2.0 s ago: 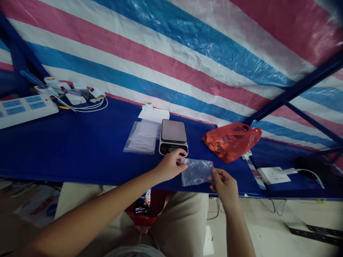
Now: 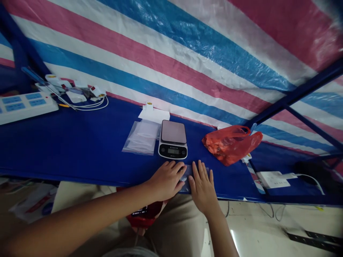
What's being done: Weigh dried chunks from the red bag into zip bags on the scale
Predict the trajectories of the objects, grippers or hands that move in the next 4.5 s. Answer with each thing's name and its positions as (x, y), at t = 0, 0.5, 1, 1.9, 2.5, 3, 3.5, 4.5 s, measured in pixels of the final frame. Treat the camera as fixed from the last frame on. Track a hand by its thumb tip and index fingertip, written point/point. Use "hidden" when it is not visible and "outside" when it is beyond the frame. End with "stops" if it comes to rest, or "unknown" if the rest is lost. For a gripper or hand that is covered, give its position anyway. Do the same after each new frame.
clear zip bag: (192, 178) (195, 179) (191, 187) (152, 111) (146, 133) stops
left hand: (184, 182)/(187, 167) (182, 190)/(190, 173) (176, 194)/(175, 196) (155, 95)/(154, 97) (149, 137)/(150, 135) (147, 133)/(146, 135) (131, 130)/(132, 122) (148, 141)/(149, 132)
right hand: (190, 178)/(192, 163) (218, 174)/(217, 165) (222, 172)/(219, 165) (223, 172)/(219, 165) (222, 172)/(218, 165) (221, 171)/(218, 166) (212, 169)/(209, 164) (201, 118)/(200, 120)

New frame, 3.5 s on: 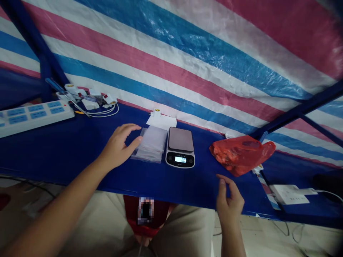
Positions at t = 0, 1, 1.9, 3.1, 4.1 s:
clear zip bag: hidden (199, 125) (195, 132) (195, 132) (224, 183)
left hand: (140, 139)/(142, 130) (157, 150)/(157, 140) (155, 159)/(149, 145) (164, 163)/(163, 146) (221, 200)/(227, 158)
right hand: (222, 182)/(218, 176) (210, 126)/(208, 129) (207, 132)/(204, 133) (206, 133)/(204, 134) (221, 184)/(221, 192)

